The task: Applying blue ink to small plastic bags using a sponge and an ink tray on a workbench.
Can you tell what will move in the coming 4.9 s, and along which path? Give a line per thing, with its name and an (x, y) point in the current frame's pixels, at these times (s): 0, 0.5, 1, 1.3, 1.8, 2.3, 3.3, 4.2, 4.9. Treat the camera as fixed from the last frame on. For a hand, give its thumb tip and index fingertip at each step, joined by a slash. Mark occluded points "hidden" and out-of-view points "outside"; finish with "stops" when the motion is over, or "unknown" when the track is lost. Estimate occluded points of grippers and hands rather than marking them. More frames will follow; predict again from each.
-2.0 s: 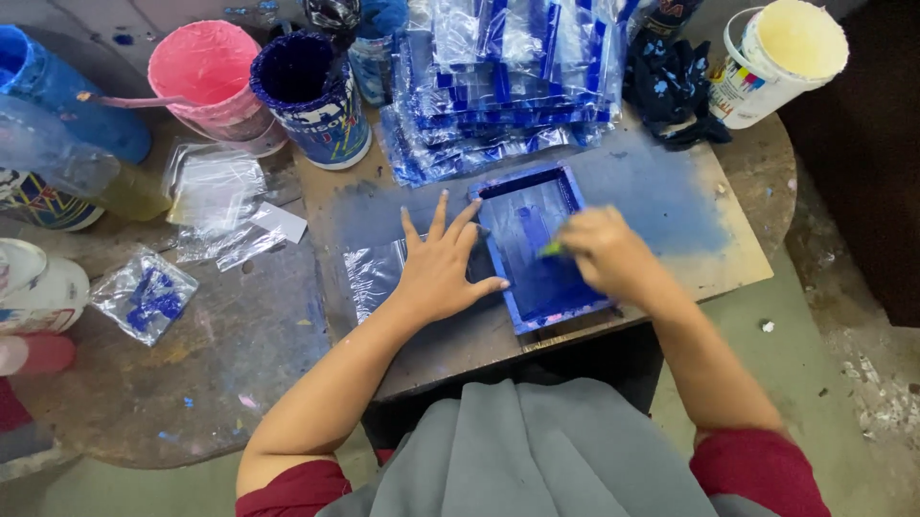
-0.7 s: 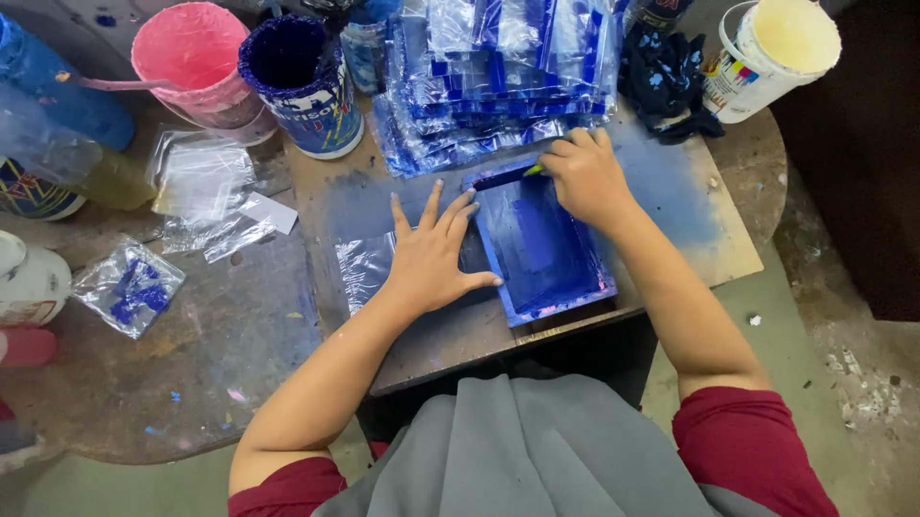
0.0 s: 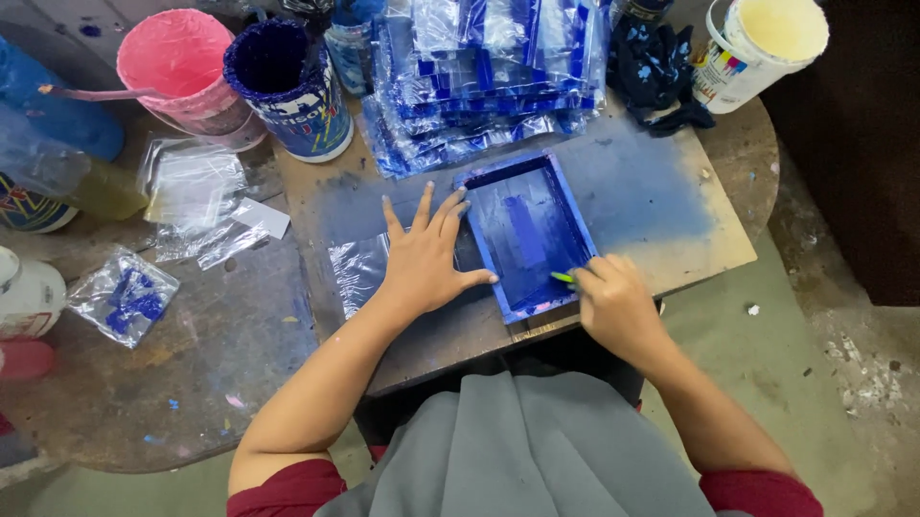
yellow sponge: (565, 279) (533, 242) (533, 262) (548, 260) (541, 224) (543, 232) (507, 210) (528, 266) (529, 257)
left hand: (497, 277)/(465, 207) (497, 279)/(466, 209) (497, 277)/(465, 209) (492, 271)/(465, 211) (493, 274)/(466, 209) (492, 275)/(467, 210) (493, 275)/(466, 210) (492, 274)/(464, 212) (504, 317)/(482, 260)
right hand: (586, 287)/(578, 282) (536, 245)/(532, 238) (545, 273)/(538, 268) (563, 258)/(555, 255) (556, 218)/(540, 219) (555, 227)/(544, 227) (521, 206)/(513, 209) (545, 268)/(529, 265) (548, 253)/(534, 258)

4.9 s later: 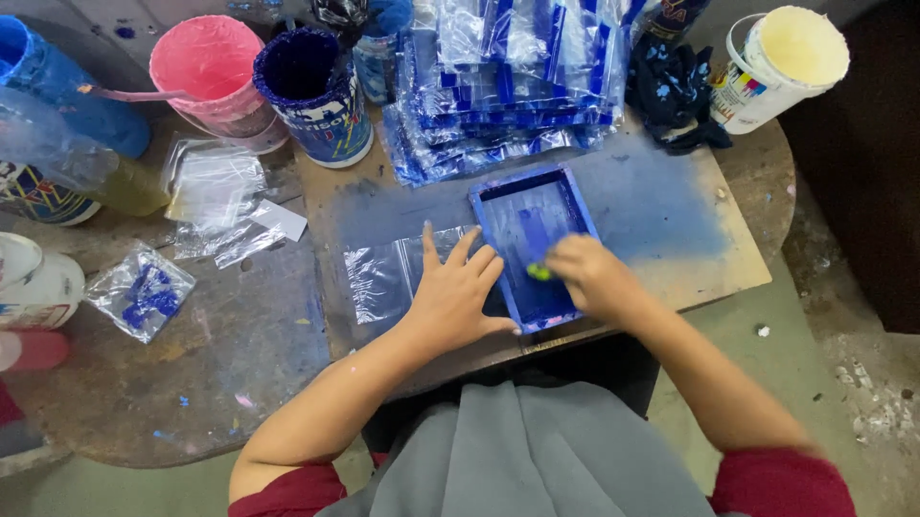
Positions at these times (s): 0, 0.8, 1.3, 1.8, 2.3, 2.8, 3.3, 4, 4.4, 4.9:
yellow sponge: (540, 270) (537, 208) (564, 266) (553, 214) (576, 276) (539, 248) (546, 218) (563, 298) (518, 188) (547, 302)
left hand: (514, 329)/(494, 271) (514, 330)/(495, 271) (504, 315)/(491, 269) (494, 289)/(489, 257) (493, 291)/(484, 263) (492, 289)/(482, 266) (497, 287)/(488, 261) (493, 287)/(482, 247) (483, 275)/(479, 246) (486, 261)/(482, 241)
right hand: (559, 267)/(545, 271) (554, 204)/(543, 208) (583, 265)/(569, 263) (571, 212)/(558, 211) (593, 279)/(582, 277) (552, 255)/(546, 252) (561, 215)/(552, 216) (579, 296)/(565, 293) (534, 186)/(524, 186) (567, 302)/(554, 300)

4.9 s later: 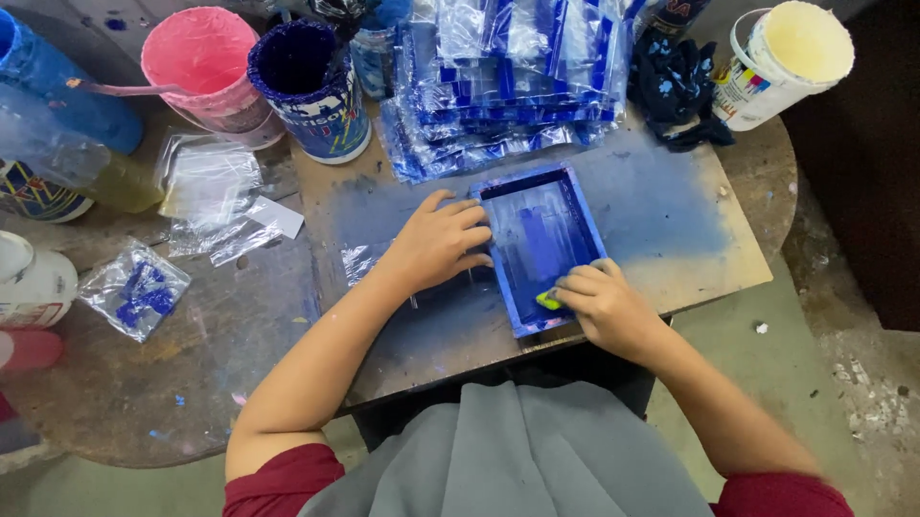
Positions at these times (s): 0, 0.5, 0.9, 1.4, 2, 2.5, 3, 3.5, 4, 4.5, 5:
yellow sponge: (549, 300) (502, 189) (538, 304) (515, 182) (553, 287) (551, 240) (573, 310) (577, 309) (577, 309) (577, 309) (590, 306)
left hand: (487, 259)/(483, 239) (482, 261)/(479, 244) (489, 281)/(483, 240) (496, 296)/(486, 242) (499, 301)/(487, 243) (502, 301)/(489, 242) (498, 299)/(487, 241) (468, 254)/(467, 236) (466, 258)/(467, 241) stops
right hand: (569, 301)/(556, 299) (521, 186)/(509, 187) (556, 307)/(540, 305) (532, 180)/(522, 181) (573, 278)/(557, 285) (567, 236)/(555, 239) (593, 318)/(579, 299) (596, 237)/(593, 224) (601, 270)/(598, 247) (594, 272)/(596, 248) (603, 271)/(601, 249)

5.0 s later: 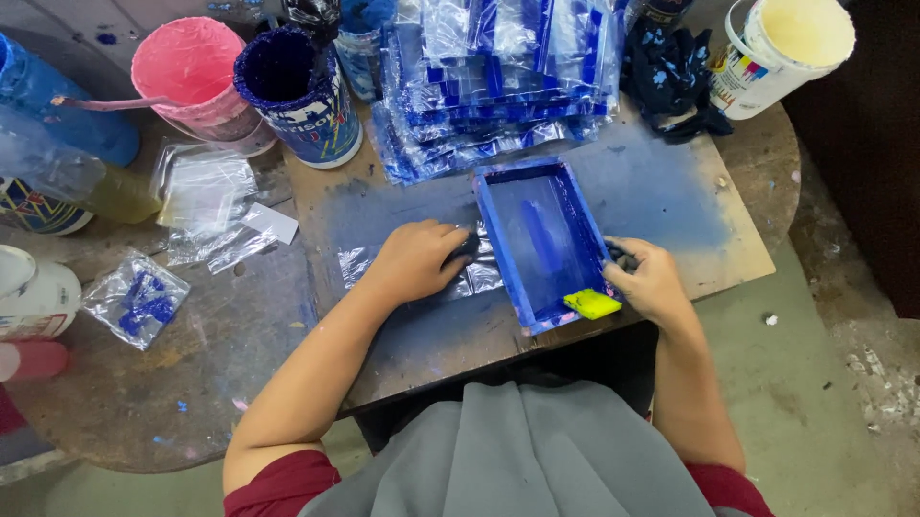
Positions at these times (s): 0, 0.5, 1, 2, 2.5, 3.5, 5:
blue rectangular ink tray (screen frame): (545, 246) (579, 230) (621, 215) (607, 215) (473, 253) (485, 250) (486, 261)
yellow sponge: (591, 303) (620, 295) (650, 286) (637, 289) (513, 318) (522, 316) (526, 326)
left hand: (461, 262)/(465, 242) (462, 260)/(464, 242) (472, 257)/(465, 240) (488, 267)/(484, 234) (416, 267)/(390, 221) (433, 271)/(408, 223) (434, 278)/(411, 231)
right hand: (604, 268)/(602, 245) (630, 265)/(631, 239) (680, 255)/(680, 230) (662, 249)/(669, 229) (532, 283)/(530, 254) (549, 274)/(548, 247) (553, 280)/(548, 256)

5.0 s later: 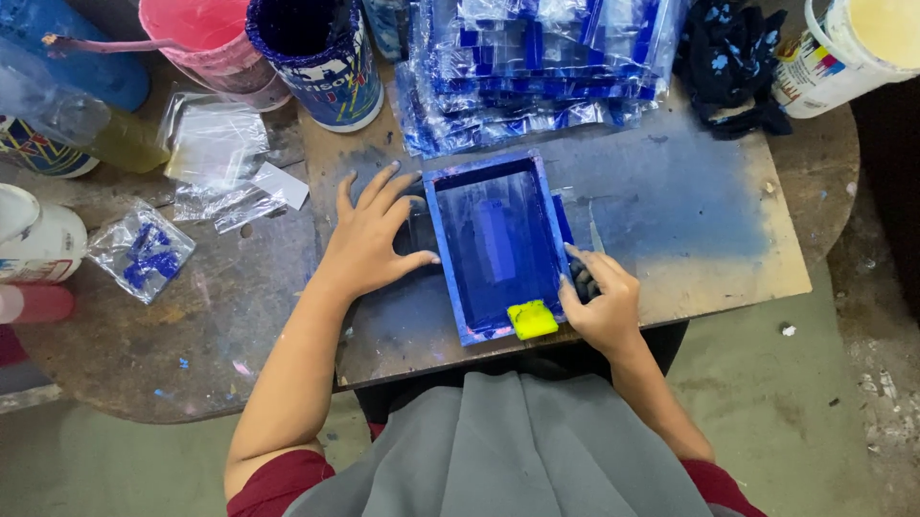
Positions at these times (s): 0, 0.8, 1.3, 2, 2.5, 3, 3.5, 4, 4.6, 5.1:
left hand: (440, 260)/(421, 208) (435, 258)/(415, 209) (432, 251)/(414, 204) (411, 242)/(401, 210) (408, 238)/(397, 209) (393, 232)/(387, 201) (400, 239)/(399, 217) stops
right hand: (566, 274)/(564, 249) (559, 276)/(558, 250) (572, 266)/(559, 243) (593, 229)/(587, 212) (571, 187)/(566, 170) (584, 167)/(583, 158) (568, 165)/(552, 171) (553, 182)/(539, 187) (547, 155)/(532, 138) (538, 159)/(527, 140)

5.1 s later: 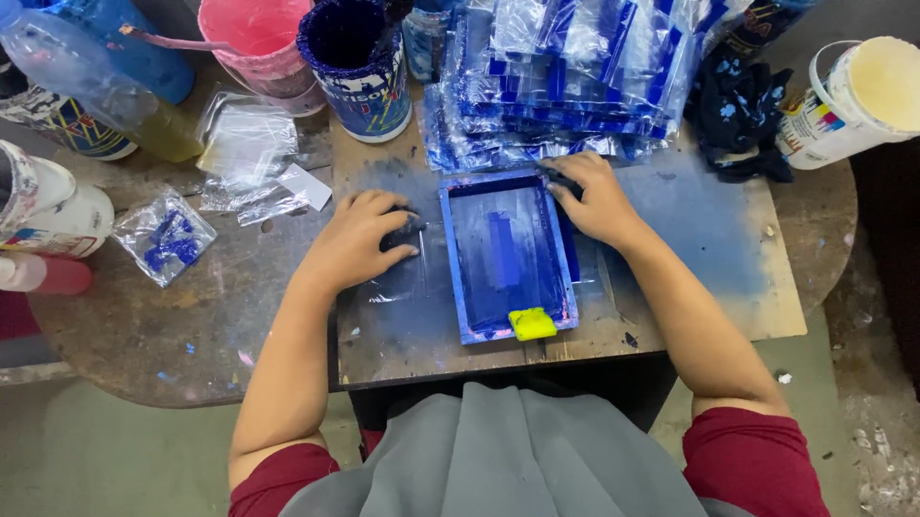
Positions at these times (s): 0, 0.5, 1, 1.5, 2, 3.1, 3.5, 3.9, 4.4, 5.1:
yellow sponge: (532, 323) (532, 323) (532, 323) (531, 323) (512, 208) (530, 223) (523, 306) (501, 284) (510, 301) (513, 241)
left hand: (411, 249)/(412, 227) (407, 250)/(407, 228) (382, 234)/(368, 211) (460, 311)/(448, 218) (466, 316)/(447, 224) (465, 311)/(447, 228) (467, 311)/(446, 227) (465, 315)/(447, 230) (463, 305)/(445, 231) (463, 280)/(445, 209)
right hand: (550, 184)/(541, 165) (555, 186)/(545, 166) (572, 175)/(566, 162) (543, 348)/(529, 321) (522, 218)/(519, 208) (545, 224)/(538, 226) (535, 316)/(532, 311) (501, 295)/(496, 288) (521, 313)/(515, 305) (532, 243)/(516, 238)

